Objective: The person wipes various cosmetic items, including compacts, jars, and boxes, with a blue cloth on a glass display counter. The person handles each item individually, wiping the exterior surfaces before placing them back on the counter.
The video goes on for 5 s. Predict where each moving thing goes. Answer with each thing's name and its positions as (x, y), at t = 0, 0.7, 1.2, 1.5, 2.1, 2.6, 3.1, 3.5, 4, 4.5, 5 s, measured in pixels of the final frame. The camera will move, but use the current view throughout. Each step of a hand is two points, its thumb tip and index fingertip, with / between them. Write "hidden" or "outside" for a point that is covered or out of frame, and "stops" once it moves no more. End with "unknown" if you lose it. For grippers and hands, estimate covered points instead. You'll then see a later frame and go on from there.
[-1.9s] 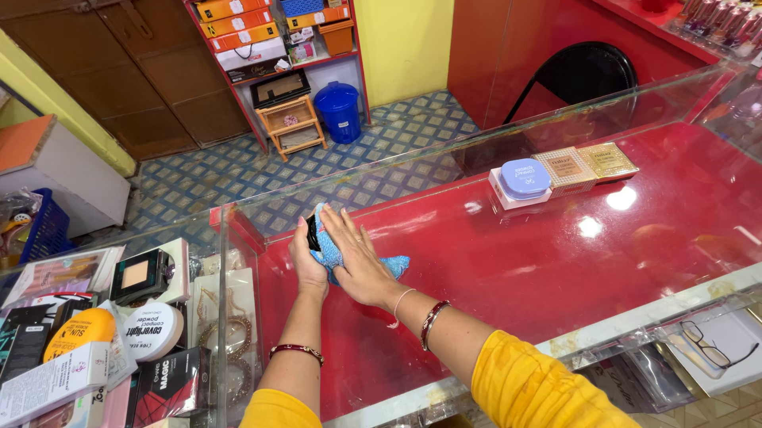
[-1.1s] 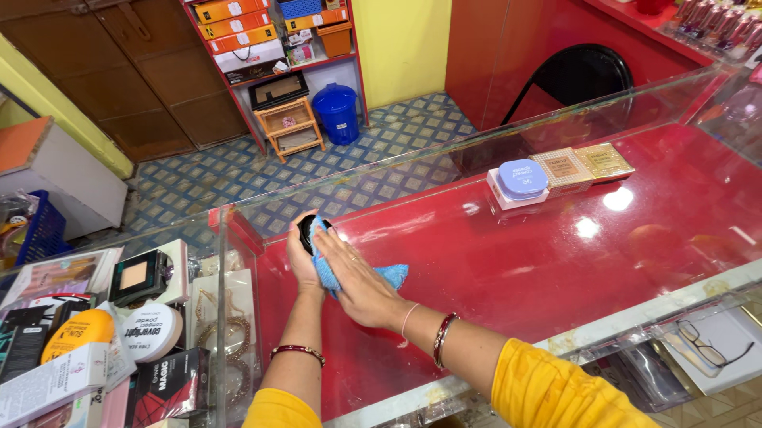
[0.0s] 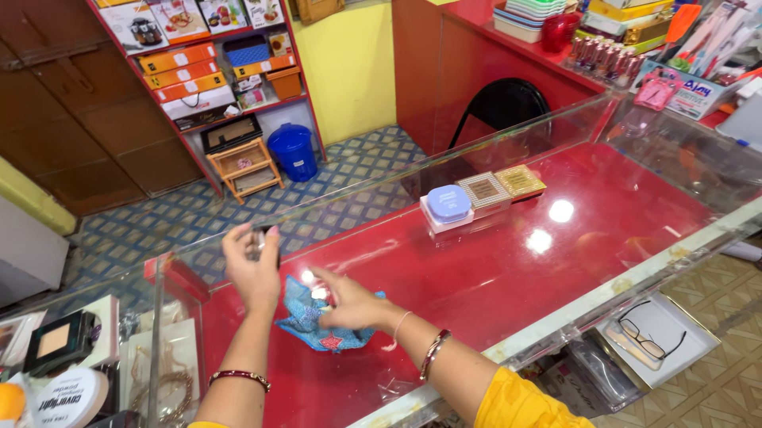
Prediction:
blue patterned cloth: (317, 323) (313, 310) (313, 310) (313, 310) (243, 339) (97, 376) (88, 282) (110, 288) (44, 312) (216, 296) (314, 275)
round black powder compact: (257, 243) (408, 223) (406, 225) (405, 219) (413, 211) stops
square black and teal powder compact: (64, 329) (64, 329) (64, 329) (64, 329) (64, 329) (64, 329) (59, 306) (73, 300) (69, 290) (227, 279) (295, 267)
left hand: (274, 231)/(250, 226) (434, 233)/(412, 203) (426, 235)/(413, 203) (412, 237)/(395, 195) (218, 322)/(221, 291) (81, 379)/(82, 344) (41, 334)/(22, 303) (56, 324)/(37, 300) (62, 310)/(30, 279) (229, 312)/(207, 248) (300, 297)/(277, 255)
right hand: (325, 320)/(314, 268) (433, 247)/(432, 223) (428, 252)/(422, 227) (404, 261)/(422, 225) (260, 338)/(247, 319) (126, 325)/(143, 324) (77, 324)/(64, 290) (93, 318)/(98, 298) (80, 314)/(99, 288) (235, 303)/(237, 267) (312, 287)/(319, 252)

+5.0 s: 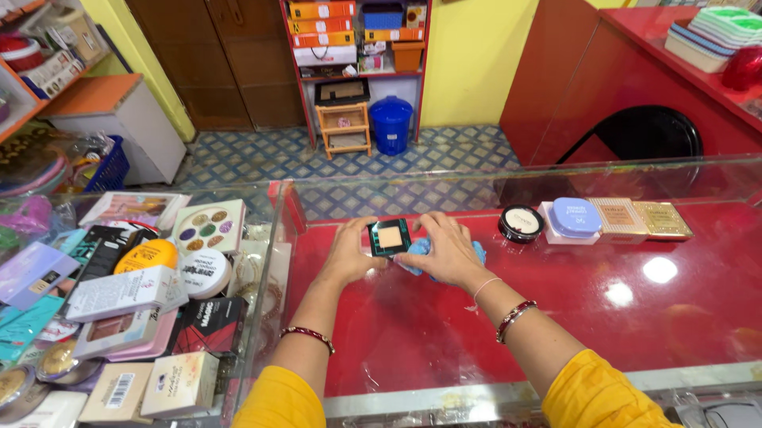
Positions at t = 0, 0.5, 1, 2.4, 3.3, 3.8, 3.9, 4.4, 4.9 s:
blue patterned cloth: (421, 252) (429, 218) (429, 237) (431, 253) (446, 267) (441, 266) (443, 265) (450, 264) (456, 266)
square black and teal powder compact: (389, 237) (400, 231) hidden (401, 225) (401, 226) (402, 226) (402, 226) (384, 232) (384, 232)
left hand: (385, 267)/(374, 220) (397, 264)/(376, 219) (382, 248)/(372, 217) (385, 251)/(356, 203) (387, 258)/(374, 217) (381, 250)/(376, 218) (382, 250)/(374, 217) (388, 260)/(375, 219) (388, 259)/(372, 218)
right hand: (403, 261)/(419, 230) (427, 186)/(444, 187) (382, 231)/(379, 214) (385, 243)/(382, 223) (394, 253)/(388, 228) (380, 253)/(376, 234) (382, 249)/(379, 228) (397, 228)/(404, 207) (395, 245)/(398, 220)

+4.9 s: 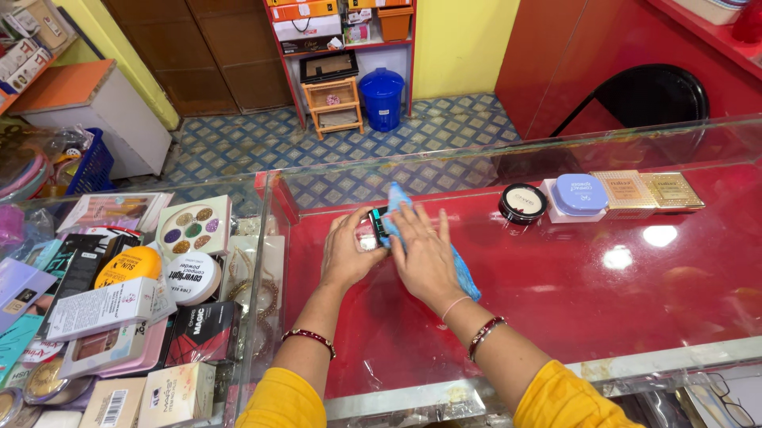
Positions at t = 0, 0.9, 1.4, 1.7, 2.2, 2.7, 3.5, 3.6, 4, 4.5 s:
blue patterned cloth: (457, 262) (444, 256) (466, 271) (475, 280) (475, 281) (447, 245) (445, 253) (456, 252) (448, 251) (445, 250)
square black and teal powder compact: (380, 225) (384, 225) (387, 225) (389, 225) (381, 218) (380, 225) (363, 233) (372, 226) (365, 228) (376, 218)
left hand: (386, 252)/(367, 210) (375, 247)/(365, 212) (390, 254)/(368, 210) (391, 256)/(369, 207) (387, 244)/(360, 207) (384, 246)/(375, 225) (380, 246)/(370, 226) (381, 245)/(370, 225) (378, 243)/(370, 219) (378, 235)/(352, 198)
right hand: (392, 238)/(394, 212) (373, 246)/(369, 223) (400, 243)/(404, 214) (413, 260)/(413, 227) (415, 267)/(409, 240) (403, 221)/(398, 197) (389, 241)/(379, 202) (396, 235)/(390, 195) (388, 235)/(381, 197) (403, 240)/(396, 200)

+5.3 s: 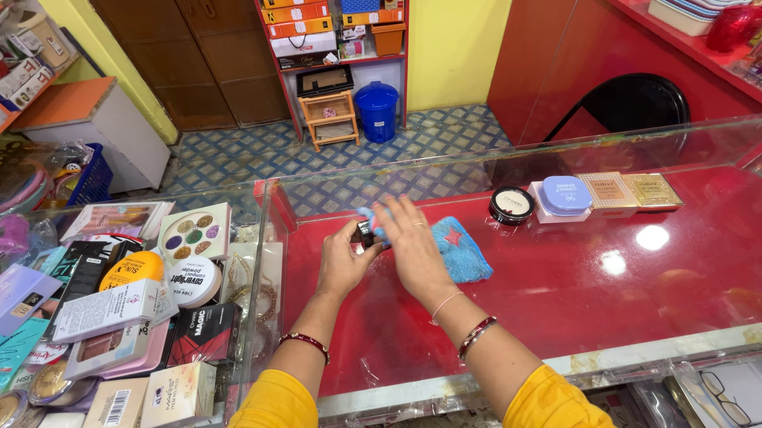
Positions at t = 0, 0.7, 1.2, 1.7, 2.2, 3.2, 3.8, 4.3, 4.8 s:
blue patterned cloth: (454, 247) (453, 252) (450, 243) (443, 254) (452, 257) (442, 273) (417, 270) stops
square black and teal powder compact: (366, 233) (373, 228) (362, 238) (357, 244) (374, 223) (363, 218) (337, 219) (341, 228) (347, 231)
left hand: (384, 243)/(372, 230) (387, 243)/(374, 230) (385, 243)/(370, 232) (379, 243)/(369, 235) (386, 232)/(365, 212) (364, 220)/(342, 192) (333, 210)/(353, 219) (331, 211)/(354, 212) (330, 215)/(354, 208)
right hand: (398, 238)/(379, 202) (408, 239)/(394, 196) (396, 239)/(371, 208) (392, 244)/(364, 209) (422, 236)/(412, 195) (378, 251)/(389, 227) (356, 239)/(364, 201) (354, 239)/(354, 203) (362, 227)/(363, 196)

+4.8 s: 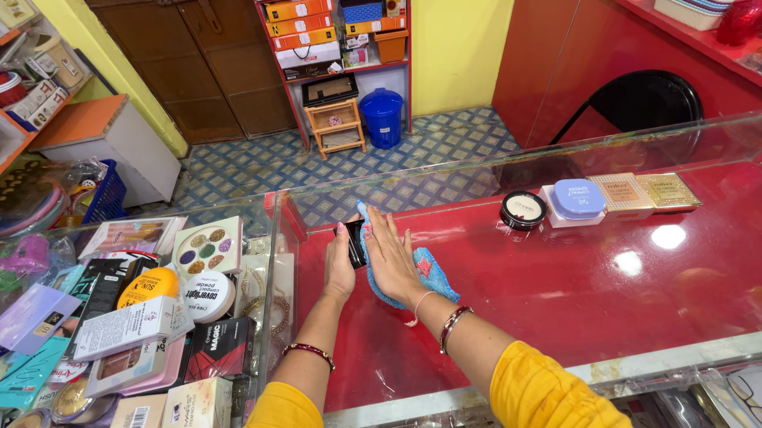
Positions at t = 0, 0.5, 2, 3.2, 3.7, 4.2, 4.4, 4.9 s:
blue patterned cloth: (423, 273) (424, 273) (426, 277) (443, 282) (443, 285) (437, 298) (421, 319) (434, 313)
square black and teal powder compact: (355, 243) hidden (352, 246) (356, 238) (353, 238) (350, 234) (336, 235) (437, 213)
left hand: (338, 227)/(361, 219) (337, 225)/(363, 226) (331, 227)/(359, 220) (327, 225)/(357, 217) (327, 225)/(352, 215) (320, 225)/(344, 213) (308, 219)/(318, 200) (410, 186)/(419, 194)
right hand: (369, 238)/(370, 207) (357, 260)/(349, 220) (367, 249)/(366, 217) (377, 271)/(381, 241) (376, 280)/(365, 251) (383, 295)/(361, 279) (388, 280)/(377, 285) (440, 234)/(461, 218)

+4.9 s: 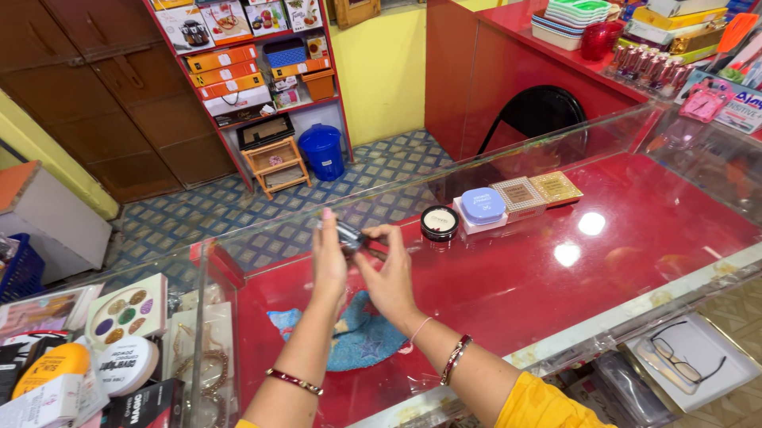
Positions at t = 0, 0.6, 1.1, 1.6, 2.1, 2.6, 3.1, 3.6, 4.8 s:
blue patterned cloth: (351, 336) (351, 336) (351, 336) (351, 336) (351, 336) (326, 357) (281, 356) (138, 410) (139, 332)
square black and teal powder compact: (351, 235) (435, 221) (438, 216) (440, 216) (444, 213) (428, 218) (428, 218) (428, 218) hidden
left hand: (325, 214)/(339, 219) (419, 242)/(419, 225) (424, 236)/(425, 223) (428, 242)/(420, 223) (419, 241)/(410, 219) (299, 281)/(302, 253) (183, 332)/(170, 307) (34, 414)/outside (58, 344)/(27, 337)
right hand: (354, 254)/(371, 236) (453, 224)/(456, 212) (456, 224)/(458, 210) (458, 228)/(460, 212) (437, 242)/(438, 221) (309, 332)/(310, 283) (255, 342)/(230, 337) (115, 414)/(131, 396) (95, 316)/(113, 315)

